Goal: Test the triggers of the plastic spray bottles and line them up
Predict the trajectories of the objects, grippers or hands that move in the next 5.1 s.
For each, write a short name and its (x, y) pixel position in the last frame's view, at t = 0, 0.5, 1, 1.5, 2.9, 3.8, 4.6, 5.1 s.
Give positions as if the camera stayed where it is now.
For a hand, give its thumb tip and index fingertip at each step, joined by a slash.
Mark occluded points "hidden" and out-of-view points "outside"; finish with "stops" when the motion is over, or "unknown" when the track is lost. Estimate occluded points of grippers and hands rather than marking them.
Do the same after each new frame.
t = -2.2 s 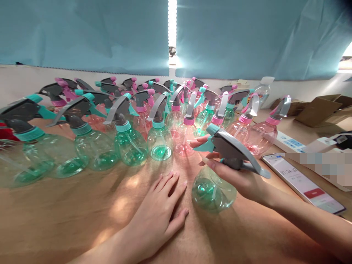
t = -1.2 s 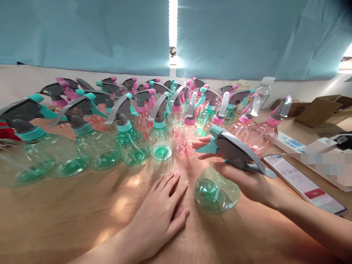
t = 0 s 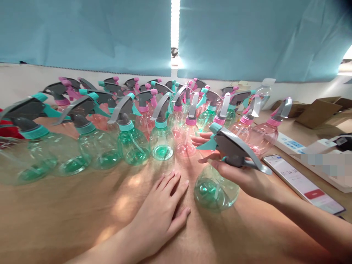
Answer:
green spray bottle with grey and teal trigger: (221, 175) (220, 174) (220, 175) (221, 175) (221, 174) hidden (230, 180) (268, 207)
right hand: (210, 164)/(197, 144) (211, 165)/(199, 139) (210, 165)/(198, 142) (213, 165)/(198, 143) (213, 164)/(216, 167) unknown

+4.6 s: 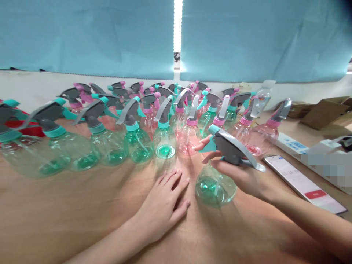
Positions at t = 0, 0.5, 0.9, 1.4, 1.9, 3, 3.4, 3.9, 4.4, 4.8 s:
green spray bottle with grey and teal trigger: (220, 172) (221, 176) (218, 175) (173, 195) (37, 237) hidden hidden (7, 163) (7, 159) (7, 159)
green spray bottle with grey and teal trigger: (29, 149) (29, 149) (29, 149) (29, 149) (29, 149) (29, 149) (31, 161) (19, 171) outside (105, 209)
left hand: (187, 201)/(190, 182) (185, 201)/(187, 183) (136, 235)/(145, 206) outside/(50, 260) outside unknown
right hand: (215, 163)/(208, 164) (218, 164)/(213, 161) (217, 164)/(205, 147) (154, 187)/(142, 167) outside outside outside/(0, 141) outside outside outside/(4, 171)

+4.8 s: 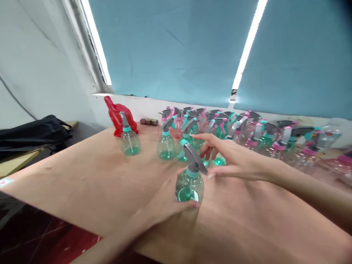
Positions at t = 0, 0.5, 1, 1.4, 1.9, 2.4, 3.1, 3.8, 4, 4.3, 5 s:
green spray bottle with grey and teal trigger: (190, 181) (240, 184) (261, 181) (267, 176) (269, 175) (270, 176) (269, 175) stops
left hand: (201, 205)/(194, 168) (263, 213)/(245, 168) (277, 212)/(259, 164) (251, 208)/(242, 177) (244, 198)/(242, 177) (243, 196)/(243, 177) (243, 195)/(244, 175) (242, 194)/(242, 177) stops
right hand: (202, 176)/(191, 139) (244, 172)/(238, 153) (263, 160)/(259, 153) (264, 156)/(257, 150) (265, 155)/(258, 149) (264, 153)/(271, 159) (263, 156)/(256, 144) (261, 156)/(256, 144) (260, 157)/(257, 144) (261, 158)/(258, 145) (262, 157)/(260, 153)

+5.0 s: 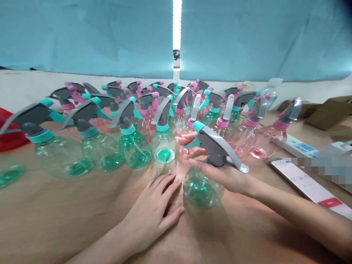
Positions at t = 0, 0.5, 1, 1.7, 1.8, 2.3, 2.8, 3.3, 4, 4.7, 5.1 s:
right hand: (193, 160)/(190, 155) (194, 160)/(194, 162) (191, 162)/(189, 155) (193, 159)/(200, 160) (193, 159)/(205, 162) (190, 161)/(184, 141) (188, 167)/(183, 157) (191, 161)/(186, 149) (193, 160)/(190, 159) (192, 161)/(192, 164) (192, 162)/(193, 165)

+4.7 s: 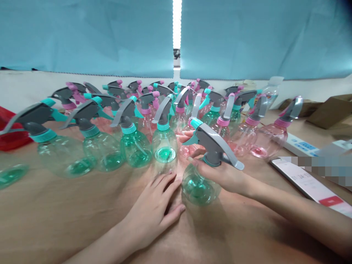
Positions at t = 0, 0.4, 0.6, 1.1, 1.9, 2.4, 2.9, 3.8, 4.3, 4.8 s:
green spray bottle with grey and teal trigger: (205, 171) (205, 171) (204, 171) (205, 171) (210, 176) (206, 173) stops
right hand: (193, 159)/(193, 163) (193, 160)/(194, 163) (192, 160)/(197, 165) (194, 159)/(192, 158) (203, 167)/(197, 160) (197, 164)/(188, 162) (196, 163)/(196, 167) (196, 163)/(185, 160) (195, 162)/(190, 163) (196, 164)/(190, 162)

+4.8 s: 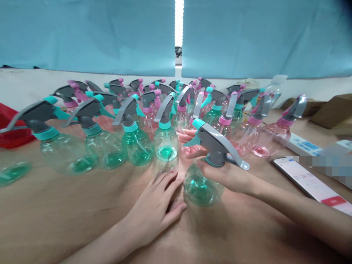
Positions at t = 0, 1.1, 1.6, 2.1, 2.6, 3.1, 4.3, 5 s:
right hand: (197, 163)/(192, 161) (199, 161)/(182, 135) (197, 161)/(184, 133) (198, 162)/(188, 147) (198, 157)/(200, 159) (198, 158)/(197, 159) (201, 160)/(195, 146) (195, 159)/(202, 161)

